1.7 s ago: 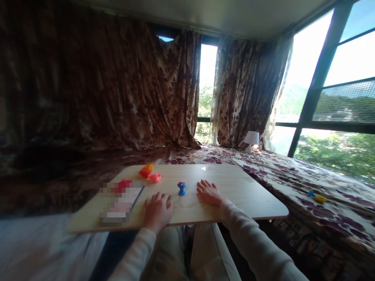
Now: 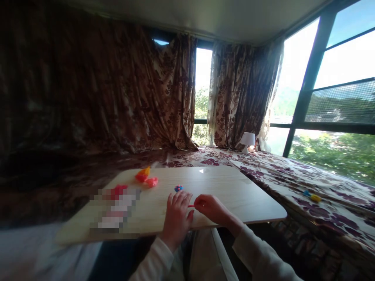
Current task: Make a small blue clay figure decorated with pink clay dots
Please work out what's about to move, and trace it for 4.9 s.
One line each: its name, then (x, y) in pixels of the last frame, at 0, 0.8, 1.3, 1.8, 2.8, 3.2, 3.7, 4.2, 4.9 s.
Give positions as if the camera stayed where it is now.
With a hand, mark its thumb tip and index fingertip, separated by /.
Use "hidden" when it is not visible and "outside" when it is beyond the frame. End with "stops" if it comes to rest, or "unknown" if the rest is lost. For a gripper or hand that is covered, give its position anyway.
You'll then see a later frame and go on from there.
pink clay strip: (192, 206) (181, 209) stops
left hand: (189, 210)/(193, 197) (185, 208)/(188, 208) (184, 207)/(186, 210) (182, 205)/(184, 206) (183, 204)/(184, 207) (183, 205)/(184, 208) (181, 207)/(181, 202) (183, 206)/(185, 208) (181, 206)/(183, 206)
right hand: (198, 205)/(195, 208) (189, 207)/(185, 208) (189, 207)/(186, 211) (196, 194)/(192, 195) (186, 207)/(183, 209) (196, 199)/(191, 199) (189, 207)/(181, 201) (188, 204)/(185, 209) (195, 199)/(189, 203)

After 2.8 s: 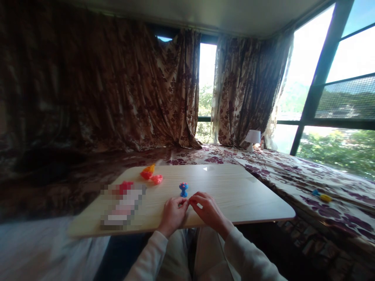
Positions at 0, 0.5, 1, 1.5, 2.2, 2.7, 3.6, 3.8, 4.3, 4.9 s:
right hand: (192, 202)/(188, 204) (201, 195)/(196, 195) (195, 203)/(187, 197) (193, 200)/(191, 205) (200, 196)/(195, 199) (193, 203)/(187, 204) (198, 200)/(191, 199) (193, 204)/(186, 201) (198, 196)/(196, 199) (198, 196)/(195, 201)

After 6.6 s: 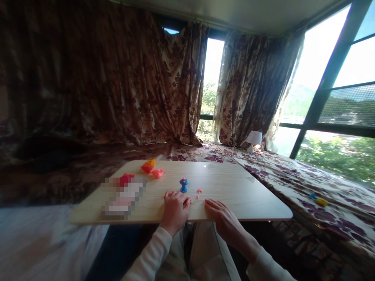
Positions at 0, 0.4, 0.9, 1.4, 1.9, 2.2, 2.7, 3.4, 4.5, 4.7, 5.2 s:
left hand: (188, 200)/(190, 204) (188, 200)/(190, 203) (188, 200)/(190, 202) (188, 197)/(191, 198) (194, 201)/(197, 200) (194, 199)/(195, 201) (191, 198)/(193, 205) (187, 192)/(191, 197) (185, 195)/(188, 192) (186, 195)/(186, 194) (185, 194)/(187, 192)
right hand: (219, 218)/(202, 205) (218, 229)/(201, 208) (217, 229)/(204, 204) (209, 202)/(204, 206) (199, 200)/(197, 202) (198, 203)/(191, 199) (196, 201)/(193, 205) (198, 195)/(195, 197) (200, 192)/(198, 194) (200, 193)/(197, 192) (199, 192)/(196, 195)

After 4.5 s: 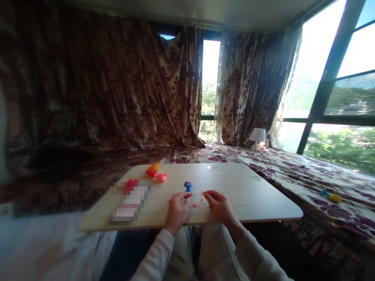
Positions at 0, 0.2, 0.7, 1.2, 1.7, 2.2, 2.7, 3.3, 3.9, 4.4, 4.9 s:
left hand: (189, 197)/(193, 195) (190, 198)/(190, 197) (189, 196)/(191, 194) (189, 196)/(191, 199) (183, 207)/(187, 211) (193, 221)/(194, 207) (196, 228)/(196, 209) (192, 225)/(188, 207) (194, 230)/(196, 211) (197, 229)/(199, 210) (185, 211)/(188, 208)
right hand: (204, 194)/(203, 196) (204, 195)/(202, 194) (204, 194)/(201, 197) (204, 195)/(204, 204) (210, 208)/(208, 215) (208, 224)/(202, 209) (208, 231)/(199, 212) (217, 228)/(207, 207) (218, 233)/(206, 211) (215, 235)/(201, 212) (226, 216)/(212, 196)

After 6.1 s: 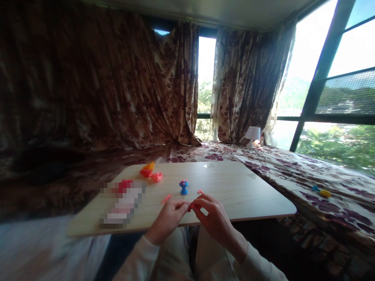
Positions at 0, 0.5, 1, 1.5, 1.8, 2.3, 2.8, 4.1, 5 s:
left hand: (192, 203)/(194, 212) (193, 206)/(193, 213) (184, 203)/(183, 209) (176, 208)/(179, 211) (179, 210)/(183, 215) (180, 224)/(183, 214) (179, 225)/(184, 214) (186, 233)/(183, 210) (163, 204)/(166, 204)
right hand: (195, 206)/(190, 209) (195, 207)/(189, 213) (204, 205)/(200, 205) (203, 208)/(197, 211) (204, 207)/(201, 215) (212, 224)/(200, 220) (217, 232)/(200, 212) (216, 237)/(200, 211) (203, 200)/(194, 198)

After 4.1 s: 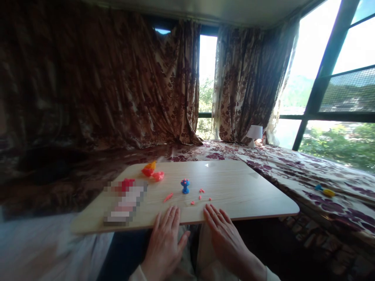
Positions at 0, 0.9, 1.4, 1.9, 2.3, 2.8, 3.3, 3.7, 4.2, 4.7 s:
left hand: (187, 230)/(185, 207) (165, 201)/(168, 202) (178, 202)/(181, 199) (180, 204)/(184, 200) (189, 200)/(194, 202) (191, 202)/(191, 207) (186, 196)/(192, 198) (190, 210)/(193, 204) (190, 222)/(195, 209) (189, 224)/(194, 209)
right hand: (218, 234)/(201, 209) (204, 198)/(195, 196) (195, 198)/(193, 204) (195, 200)/(193, 205) (193, 204)/(186, 206) (191, 205)/(185, 205) (192, 201)/(188, 206) (220, 202)/(214, 202) (233, 220)/(216, 209) (227, 223)/(210, 206)

